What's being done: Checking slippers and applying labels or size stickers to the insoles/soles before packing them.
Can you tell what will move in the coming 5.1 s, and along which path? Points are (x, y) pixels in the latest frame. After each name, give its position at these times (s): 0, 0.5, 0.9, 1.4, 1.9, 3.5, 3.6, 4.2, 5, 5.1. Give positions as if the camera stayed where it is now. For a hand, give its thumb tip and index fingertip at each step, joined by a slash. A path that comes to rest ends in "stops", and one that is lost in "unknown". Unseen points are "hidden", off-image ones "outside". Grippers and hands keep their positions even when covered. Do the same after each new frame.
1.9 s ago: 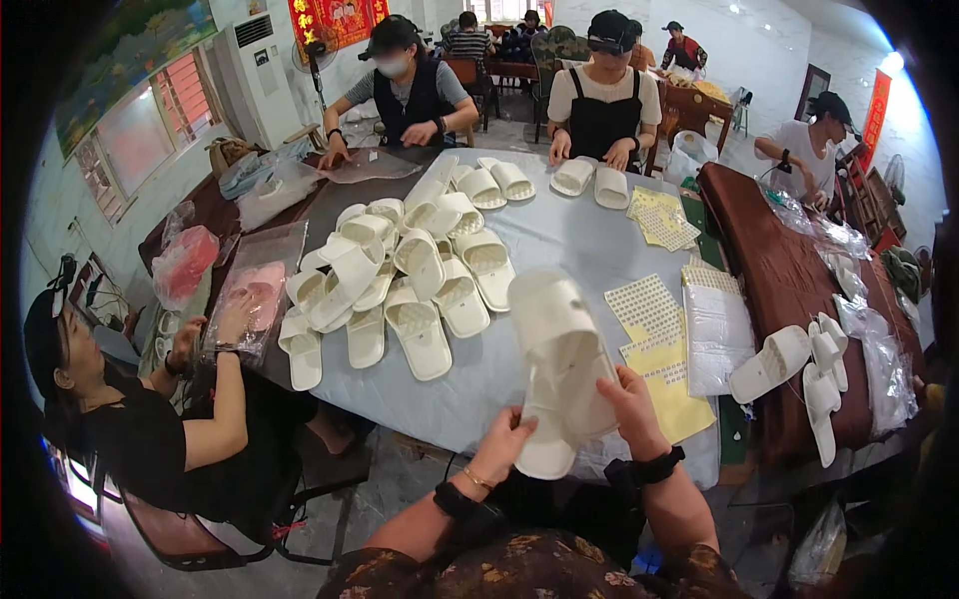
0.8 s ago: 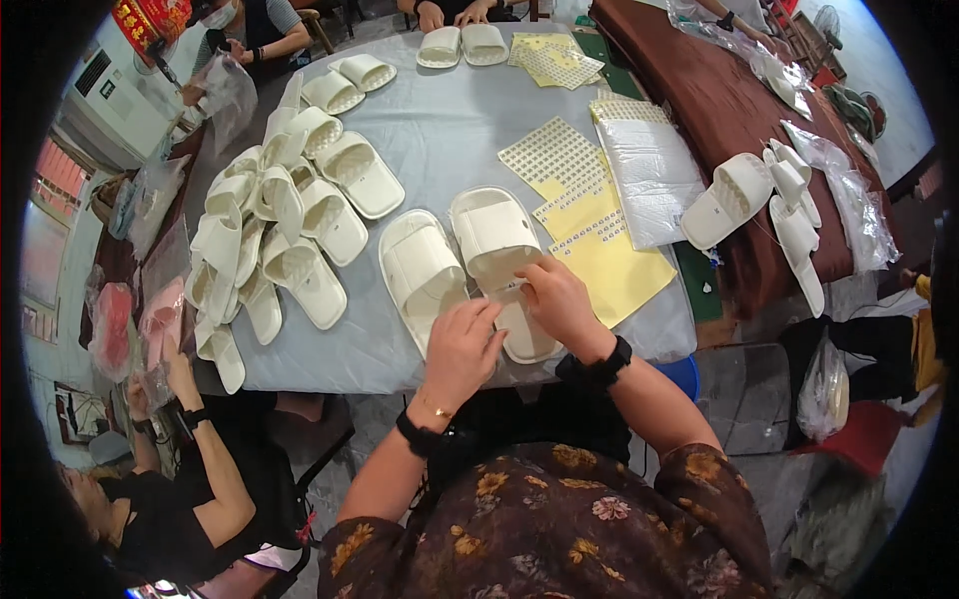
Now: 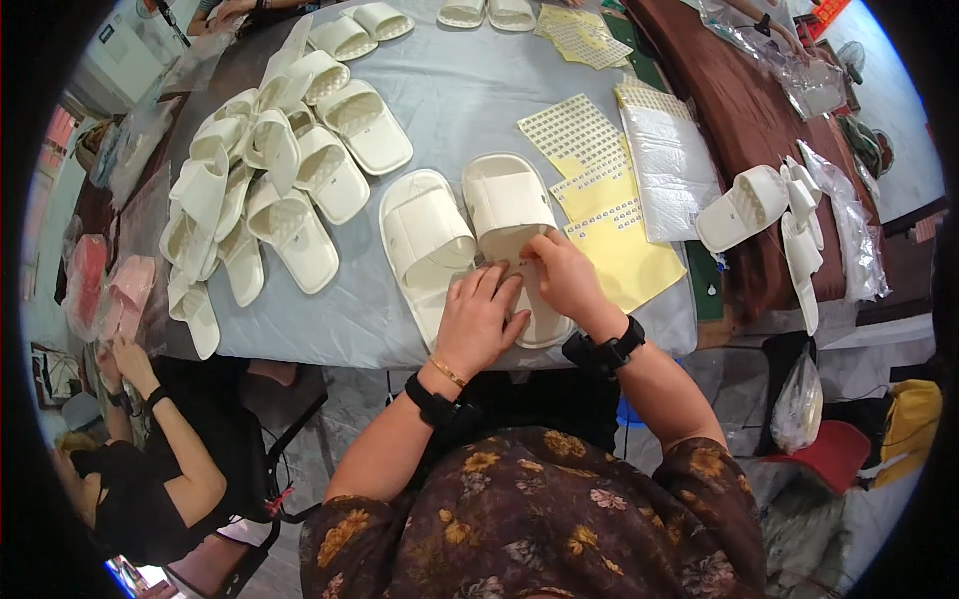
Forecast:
large white slipper, left foot: (427, 252) (427, 252) (427, 252) (427, 252) (427, 252) (427, 252) (427, 252) (431, 256) (265, 85) (259, 110)
large white slipper, right foot: (514, 243) (514, 243) (514, 243) (514, 243) (514, 243) (514, 243) (514, 243) (514, 247) (311, 110) (297, 126)
left hand: (523, 314)/(518, 278) (524, 314)/(517, 279) (526, 314)/(517, 279) (526, 313)/(519, 278) (524, 313)/(517, 279) (513, 312)/(519, 275) (508, 310)/(512, 273) (518, 264)/(484, 245) (285, 92)/(266, 89) (287, 117)/(262, 115)
right hand: (536, 269)/(529, 259) (534, 261)/(531, 257) (535, 264)/(535, 258) (535, 272)/(535, 267) (541, 266)/(540, 259) (612, 256)/(611, 257) (610, 259)/(609, 259) (613, 265)/(612, 263) (717, 252)/(720, 245) (712, 248)/(708, 248)

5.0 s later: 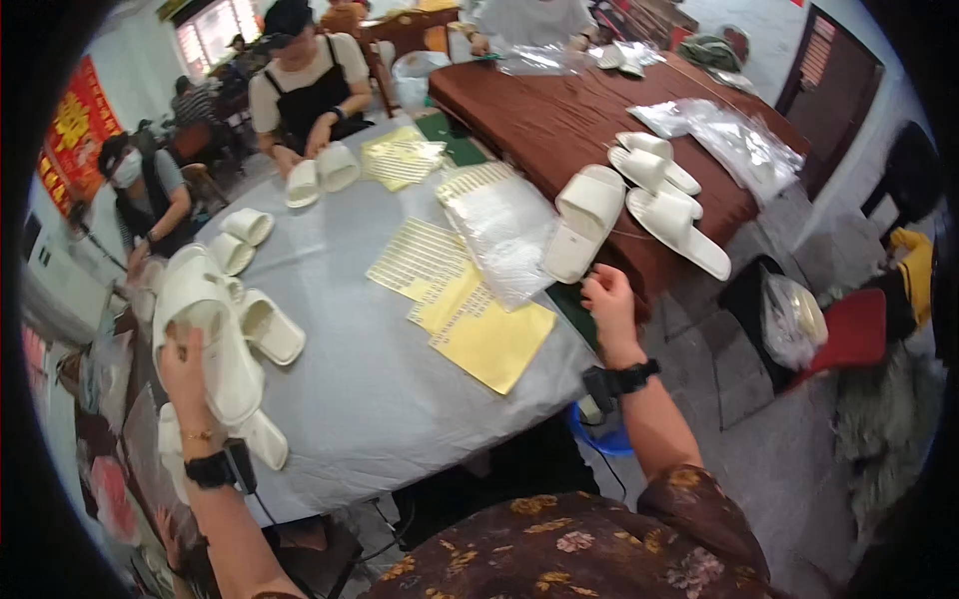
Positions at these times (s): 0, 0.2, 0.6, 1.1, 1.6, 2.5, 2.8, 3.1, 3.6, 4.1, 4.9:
large white slipper, left foot: (183, 329) (190, 344) (202, 399) stops
large white slipper, right foot: (219, 338) (219, 348) (270, 353) stops
textured white slipper, right foot: (583, 223) (583, 223) (580, 221) (537, 202) (341, 406) (404, 378) (401, 365) (403, 386) (392, 388) (429, 385) (414, 374)
textured white slipper, left foot: (677, 231) (677, 231) (677, 231) (608, 213) (304, 361) (358, 424) (362, 416) (344, 416) (344, 422) (368, 410) (370, 404)
left hand: (197, 331)/(186, 329) (210, 343)/(195, 344) (249, 390)/(233, 380) (359, 422)/(322, 384) (410, 399)/(362, 372) (368, 443)/(367, 433) (372, 444)/(369, 432) (358, 447)/(353, 433) (354, 453)/(346, 440) (383, 441)/(357, 424) (434, 445)/(403, 414)
right hand: (582, 276)/(585, 267) (580, 274)/(583, 274) (571, 245)/(580, 262) (557, 244)/(544, 243) (425, 433)/(397, 418) (444, 392)/(449, 363) (428, 415)/(426, 367) (441, 387)/(435, 363) (416, 441)/(402, 391) (450, 377)/(444, 343) (441, 369)/(433, 340)

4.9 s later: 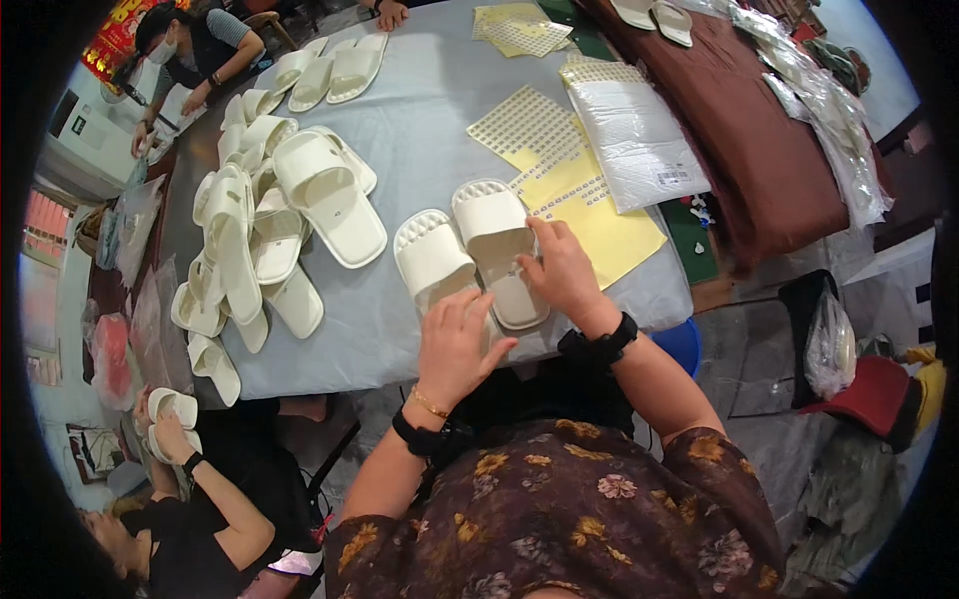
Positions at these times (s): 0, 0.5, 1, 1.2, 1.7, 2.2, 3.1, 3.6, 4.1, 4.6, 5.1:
left hand: (501, 338)/(478, 294) (511, 330)/(508, 284) (519, 324)/(505, 281) stops
right hand: (531, 254)/(531, 220) (545, 224)/(536, 215) (562, 178)/(557, 173) (544, 180)/(539, 174) (526, 193)/(524, 193) (528, 193)/(527, 190) (530, 192)/(527, 193) (532, 197)/(528, 191) (545, 210)/(544, 198) (518, 280)/(515, 273) (533, 275)/(530, 260)

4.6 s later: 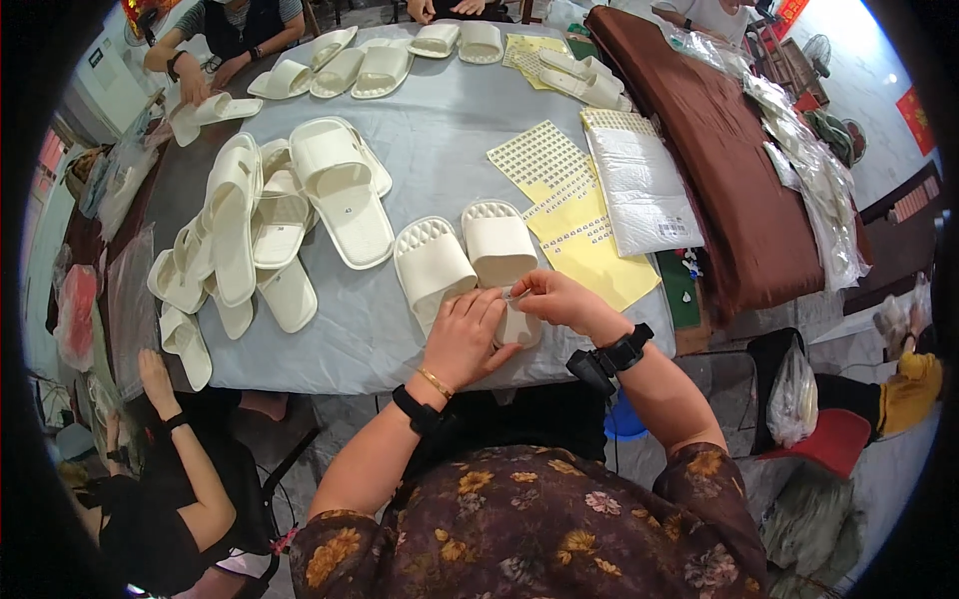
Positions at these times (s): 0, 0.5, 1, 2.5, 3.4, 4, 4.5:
left hand: (513, 345)/(504, 301) (515, 345)/(509, 300) (517, 339)/(503, 296) (354, 217)/(326, 181) (459, 335)/(438, 311) stops
right hand: (518, 306)/(513, 299) (530, 303)/(528, 288) (538, 311)/(538, 296) (533, 309)/(531, 296) (659, 297)/(658, 295) stops

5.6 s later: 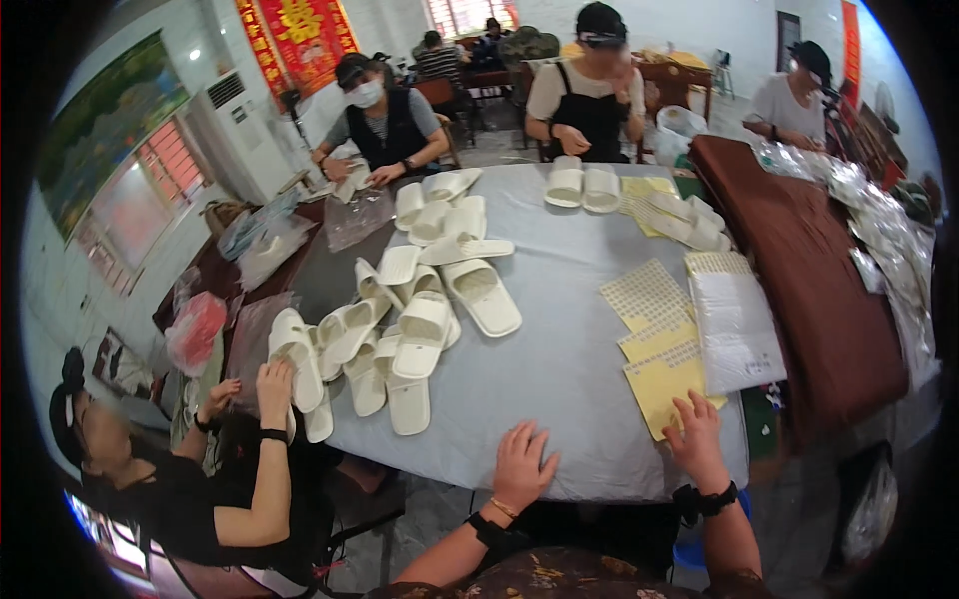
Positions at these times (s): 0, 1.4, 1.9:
full sheet of size stickers: (644, 297) (646, 314) (633, 322)
right hand: (668, 432)/(679, 401) (679, 363)/(679, 322) (675, 315)/(658, 294)

